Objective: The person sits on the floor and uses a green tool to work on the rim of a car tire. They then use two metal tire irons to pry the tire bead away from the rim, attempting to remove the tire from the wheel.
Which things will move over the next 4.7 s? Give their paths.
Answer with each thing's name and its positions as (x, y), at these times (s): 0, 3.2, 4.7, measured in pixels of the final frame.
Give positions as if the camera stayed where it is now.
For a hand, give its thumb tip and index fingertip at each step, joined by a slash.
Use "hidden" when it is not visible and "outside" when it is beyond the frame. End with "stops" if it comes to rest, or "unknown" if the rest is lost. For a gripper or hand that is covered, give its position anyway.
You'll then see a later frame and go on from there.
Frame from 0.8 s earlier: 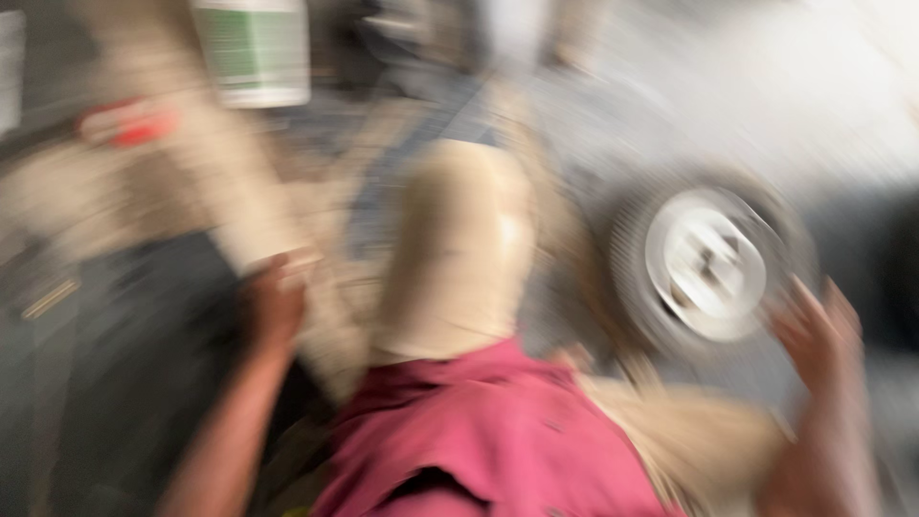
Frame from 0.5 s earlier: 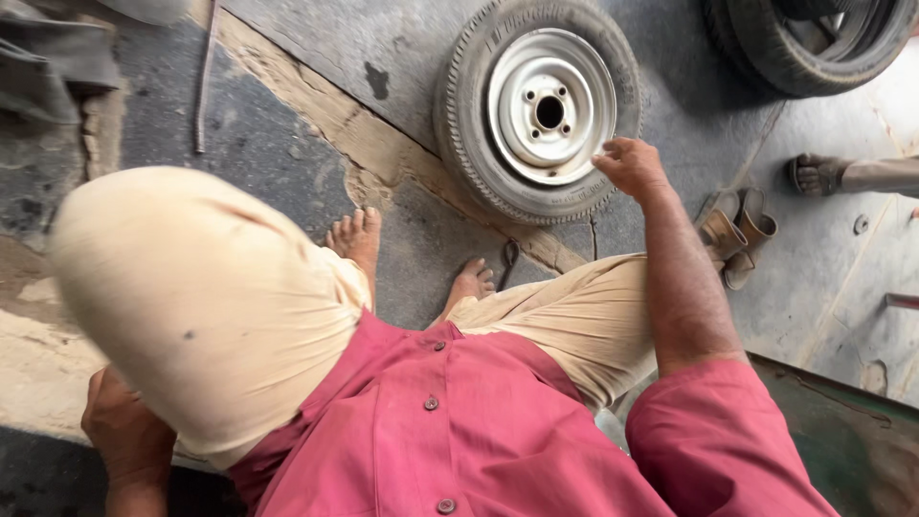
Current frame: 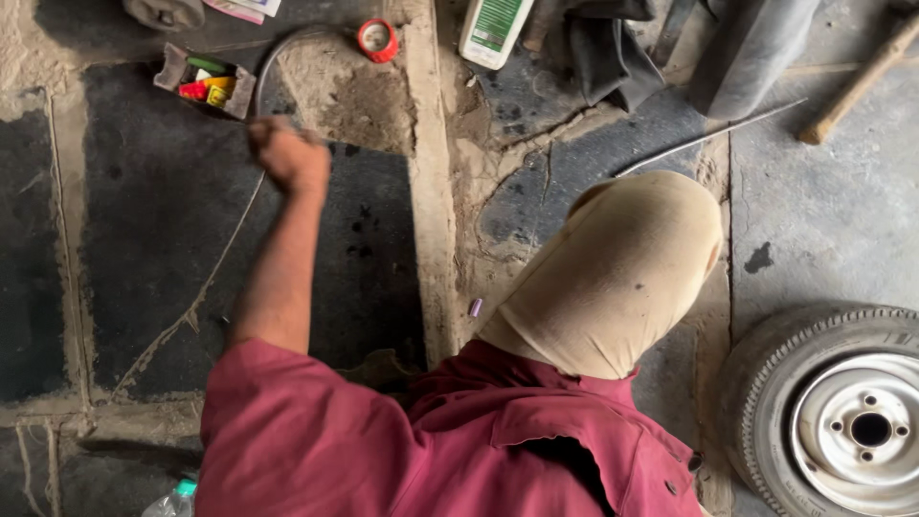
left hand: (306, 130)/(277, 122) (589, 187)/(586, 114) (788, 442)/(807, 441)
right hand: (775, 416)/(769, 420) outside (778, 460)/(837, 424)

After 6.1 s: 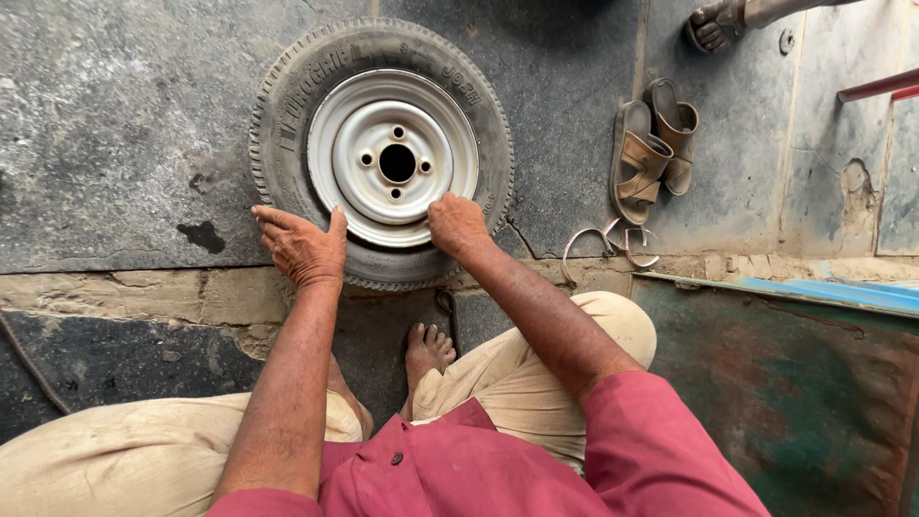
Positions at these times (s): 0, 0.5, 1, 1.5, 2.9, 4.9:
small green-handled valve tool: hidden hidden hidden (366, 238) (370, 233) (392, 146)
left hand: (342, 210)/(249, 206) (364, 224)/(319, 205) (391, 232)/(369, 224) (378, 234)/(375, 222) (375, 217)/(374, 210) (397, 237)/(392, 217)
right hand: (434, 221)/(444, 218) (432, 223)/(433, 220) (426, 212)/(428, 211) (428, 229)/(429, 228) (429, 230)/(431, 223) (425, 144)/(419, 147)

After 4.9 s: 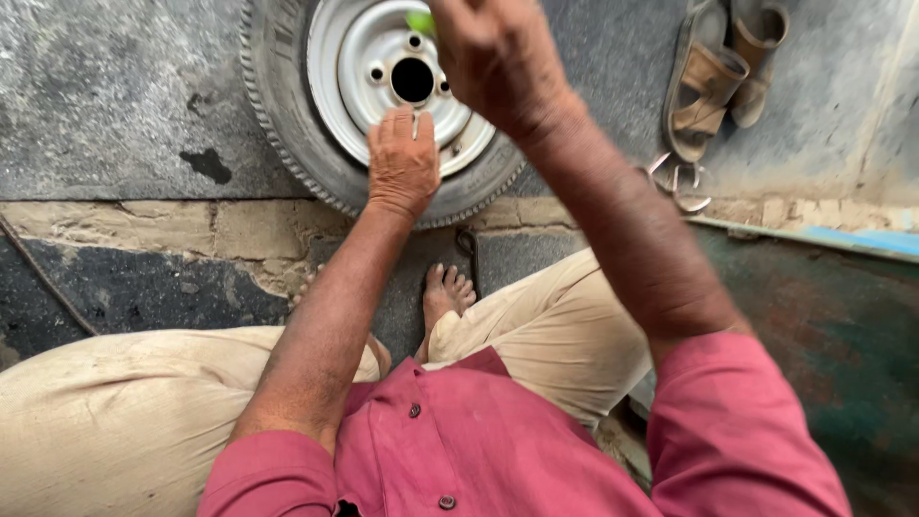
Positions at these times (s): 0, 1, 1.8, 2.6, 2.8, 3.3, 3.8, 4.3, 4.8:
car tire on silver steel rim: (404, 78) (404, 78) (404, 78) (404, 78) (404, 78) (404, 78) (404, 78) (395, 43) (386, 27)
small green-handled valve tool: (421, 23) (460, 26) (483, 82) hidden hidden hidden (569, 81) outside (518, 60)
left hand: (425, 142)/(420, 118) outside outside (441, 200)/(423, 140) (441, 200)/(422, 141) (442, 203)/(421, 144) (444, 220)/(424, 142) (410, 194)/(416, 145) (285, 112)/(318, 75)
right hand: (460, 20)/(453, 24) (436, 56)/(435, 17) (468, 85)/(478, 82) (457, 133)/(461, 128) (458, 134)/(462, 131) (459, 139)/(466, 137) (567, 92)/(575, 91) outside (512, 65)/(536, 56)

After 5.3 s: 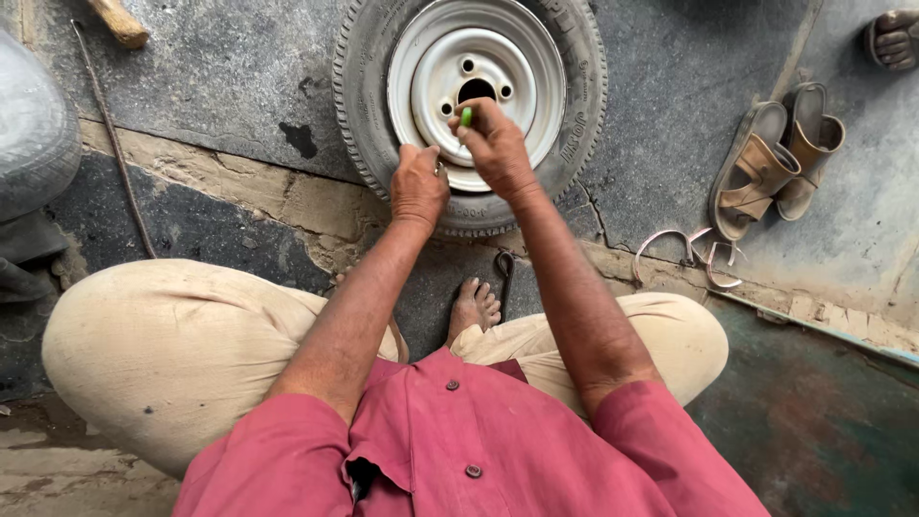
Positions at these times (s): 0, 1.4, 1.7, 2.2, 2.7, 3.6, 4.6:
left hand: (443, 170)/(437, 152) (443, 162)/(436, 168) (448, 165)/(422, 142) (433, 168)/(393, 129) stops
right hand: (458, 125)/(455, 112) (443, 153)/(444, 144) (442, 159)/(446, 148) (429, 166)/(436, 162) (430, 167)/(437, 164) (427, 165)/(437, 159) (444, 156)/(454, 154)

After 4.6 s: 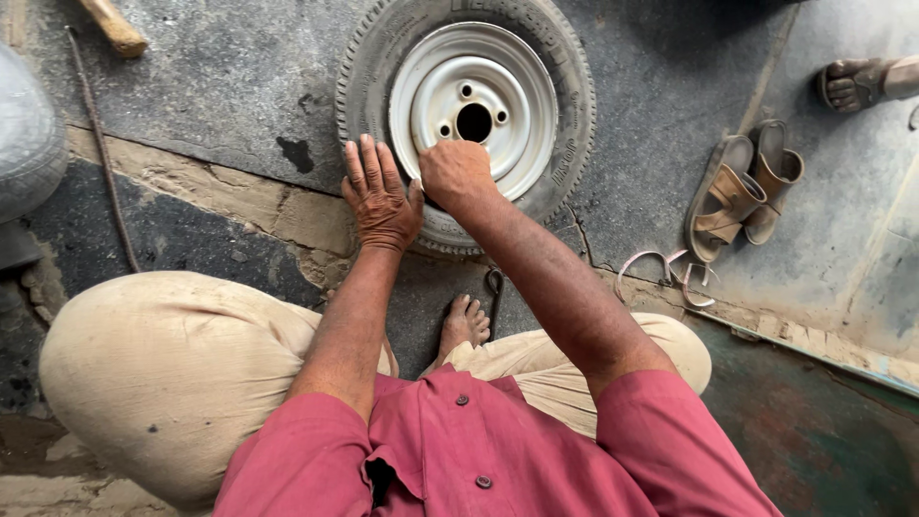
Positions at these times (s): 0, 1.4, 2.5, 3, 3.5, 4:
left hand: (418, 180)/(380, 145) (440, 182)/(434, 167) (442, 185)/(424, 172) (438, 188)/(433, 182) (429, 182)/(428, 193) (458, 174)/(452, 170)
right hand: (432, 176)/(442, 175) (429, 178)/(433, 164) (421, 181)/(425, 172) (436, 166)/(434, 150) (492, 208)/(489, 193) (489, 195)/(480, 188)

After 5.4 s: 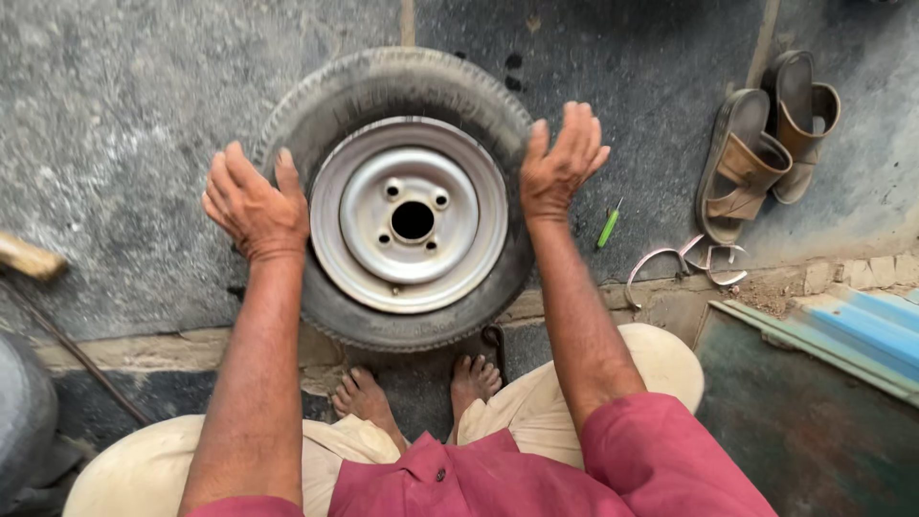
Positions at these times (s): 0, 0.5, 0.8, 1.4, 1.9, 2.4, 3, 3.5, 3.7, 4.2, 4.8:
car tire on silver steel rim: (406, 207) (407, 212) (404, 209) (393, 159) (513, 87) (712, 198) (451, 176) (395, 151) (403, 185) (403, 185) (401, 206)
left hand: (285, 155)/(230, 143) (292, 153)/(244, 139) (257, 142)/(233, 139) (204, 235)/(249, 220) (551, 100)/(454, 79) (823, 343)/(915, 267) (396, 328)/(275, 259) (233, 261)/(237, 252) (225, 181)/(167, 176) (282, 128)/(217, 113) (284, 178)/(223, 162)
right hand: (539, 121)/(572, 101) (512, 124)/(542, 93) (520, 113)/(553, 86) (554, 200)/(558, 201) (621, 236)/(617, 192) (901, 391)/outside (613, 314)/(613, 285) (585, 195)/(607, 184) (585, 128)/(605, 118) (528, 105)/(560, 85) (521, 117)/(552, 93)

